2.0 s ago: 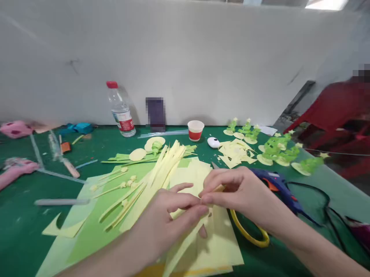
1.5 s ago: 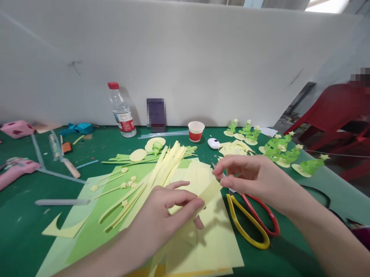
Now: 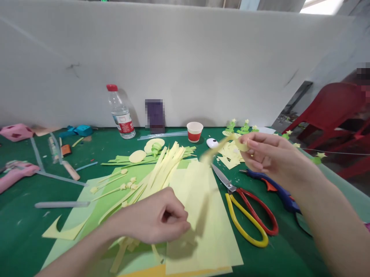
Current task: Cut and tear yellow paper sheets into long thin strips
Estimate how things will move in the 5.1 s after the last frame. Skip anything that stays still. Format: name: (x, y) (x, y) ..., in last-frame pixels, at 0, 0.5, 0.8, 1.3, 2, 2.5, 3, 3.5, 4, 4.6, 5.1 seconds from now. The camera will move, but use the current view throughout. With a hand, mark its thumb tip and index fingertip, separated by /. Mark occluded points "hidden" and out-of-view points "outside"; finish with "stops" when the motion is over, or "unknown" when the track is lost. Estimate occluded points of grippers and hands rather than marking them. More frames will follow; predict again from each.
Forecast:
pale yellow paper strip: (223, 145) (228, 178) (203, 224) (189, 227) (200, 224) (217, 235) (220, 239) (222, 246) (215, 241) (219, 231) (216, 227)
left hand: (186, 229)/(160, 235) (179, 172)/(170, 191) (202, 196)/(222, 224) (211, 207)/(197, 202) (206, 213)/(183, 228) (199, 193)/(199, 208) (202, 214)/(200, 242) (206, 216)/(200, 258) (202, 208)/(192, 241) (203, 205)/(199, 226) (203, 204)/(194, 223)
right hand: (244, 143)/(244, 150) (245, 139)/(246, 148) (218, 158)/(222, 167) (196, 182)/(199, 181) (204, 171)/(208, 176) (198, 203)/(207, 198) (194, 200)/(204, 211) (196, 204)/(211, 221) (194, 197)/(205, 211) (198, 187)/(207, 200) (202, 184)/(205, 199)

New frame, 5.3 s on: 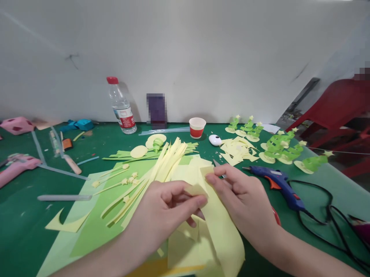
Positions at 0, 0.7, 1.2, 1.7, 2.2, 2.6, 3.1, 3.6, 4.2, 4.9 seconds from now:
pale yellow paper strip: (222, 226) (218, 219) (211, 209) (216, 209) (212, 202) (217, 204) (210, 202) (208, 194) (203, 194) (208, 193)
left hand: (209, 200)/(206, 208) (214, 212)/(203, 223) (207, 196)/(204, 208) (209, 200)/(211, 209) (208, 195)/(203, 207) (212, 200)/(203, 208) (206, 193)/(196, 208) (210, 199)/(196, 215) (204, 184)/(194, 201) (214, 203)/(203, 213)
right hand: (208, 178)/(211, 193) (206, 174)/(209, 192) (205, 175)/(208, 190) (213, 170)/(213, 185) (205, 174)/(209, 189) (210, 169)/(212, 181) (207, 172)/(208, 187) (209, 170)/(210, 184) (204, 172)/(210, 189) (208, 172)/(212, 188)

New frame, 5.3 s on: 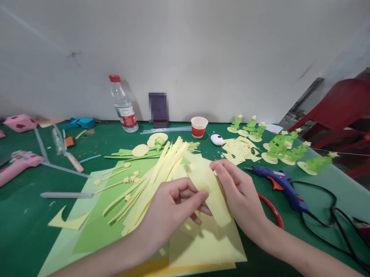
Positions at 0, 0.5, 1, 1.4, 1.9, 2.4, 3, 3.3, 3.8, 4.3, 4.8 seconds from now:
pale yellow paper strip: (210, 189) (208, 187) (202, 180) (199, 175) (198, 175) (194, 178) (219, 185) (200, 182) (193, 189) (188, 182) (183, 179)
left hand: (210, 192)/(204, 204) (210, 196)/(206, 210) (218, 203)/(207, 200) (209, 190)/(204, 192) (209, 192)/(211, 201) (211, 192)/(210, 209) (201, 227)/(183, 258) (194, 220)/(174, 241) (187, 213)/(174, 234) (196, 214)/(197, 195) (192, 209)/(189, 191)
right hand: (213, 167)/(213, 181) (214, 169)/(212, 183) (206, 174)/(208, 179) (204, 173)/(219, 192) (206, 174)/(211, 188) (196, 187)/(194, 186) (224, 154)/(226, 156) (209, 162)/(212, 166) (209, 169)/(209, 169) (205, 189)/(204, 171) (201, 175)/(199, 166)

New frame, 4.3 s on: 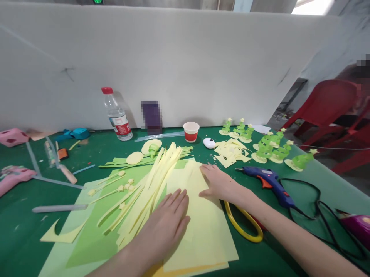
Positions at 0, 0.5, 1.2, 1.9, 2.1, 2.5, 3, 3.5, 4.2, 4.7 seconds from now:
pale yellow paper strip: (180, 187) (177, 184) (166, 190) (158, 192) (157, 191) (155, 194) hidden hidden hidden hidden
pale yellow paper strip: hidden (201, 209) (207, 218) (207, 227) (207, 227) (207, 227) (207, 219) (175, 217) (192, 179) (182, 194)
left hand: (189, 217)/(190, 199) (186, 213)/(183, 195) (160, 184)/(167, 180) (162, 183)/(159, 182) (159, 184)/(159, 181) (147, 181)/(146, 189) (159, 206)/(156, 218) (184, 167)/(200, 180) (186, 180)/(202, 189) (195, 192)/(199, 199)
right hand: (198, 193)/(197, 175) (194, 179)/(192, 170) (192, 185)/(195, 189) (165, 164)/(165, 165) (165, 159)/(166, 159) (176, 158)/(177, 157) (190, 177)/(190, 174) (191, 182)/(194, 172) (195, 177)/(197, 183) (192, 184)/(191, 181)

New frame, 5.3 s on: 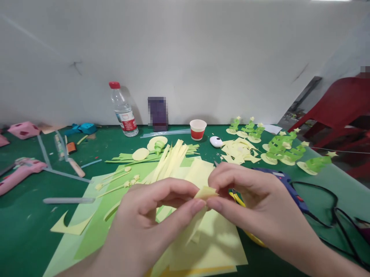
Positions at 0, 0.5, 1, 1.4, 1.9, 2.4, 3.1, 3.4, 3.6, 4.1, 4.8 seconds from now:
pale yellow paper strip: (195, 219) (195, 226) (197, 230) (199, 231) (198, 234) (199, 237) (194, 230) (188, 226) (182, 228) (183, 227) (179, 250)
left hand: (197, 203)/(205, 203) (200, 196)/(200, 219) (205, 205)/(195, 229) (208, 207)/(202, 222) (200, 204)/(196, 223) (201, 204)/(188, 225) (206, 203)/(213, 219) (208, 197)/(211, 221) (207, 198)/(212, 224) (209, 214)/(207, 240) (213, 221)/(209, 264)
right hand: (198, 200)/(217, 210) (201, 200)/(213, 208) (196, 211)/(208, 214) (196, 220)/(209, 214) (196, 209)/(207, 215) (195, 207)/(204, 211) (206, 191)/(220, 197) (209, 188)/(220, 192) (204, 197)/(210, 196) (215, 189)/(228, 191) (208, 223)/(207, 228)

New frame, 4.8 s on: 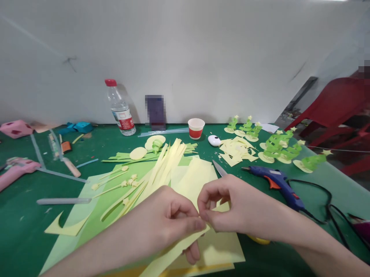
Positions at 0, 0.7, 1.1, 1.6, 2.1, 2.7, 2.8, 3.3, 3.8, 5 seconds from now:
pale yellow paper strip: (176, 249) (182, 239) (178, 251) (176, 251) (199, 209) (202, 203) (202, 208) (203, 204) (180, 214) (218, 214)
left hand: (211, 220)/(207, 263) (205, 229)/(197, 263) (208, 229)/(197, 270) (204, 219)/(186, 251) (195, 206)/(180, 240) (193, 213)/(192, 229) (193, 211)/(185, 235) (199, 204)/(191, 236) (202, 193)/(199, 217) (223, 224)/(227, 256)
right hand: (205, 222)/(205, 227) (242, 206)/(242, 211) (211, 219)/(207, 227) (203, 226)/(202, 228) (212, 187)/(212, 191) (205, 208)/(202, 212) (210, 205)/(208, 211) (233, 193)/(232, 199) (207, 174)/(215, 186) (224, 167)/(240, 171)

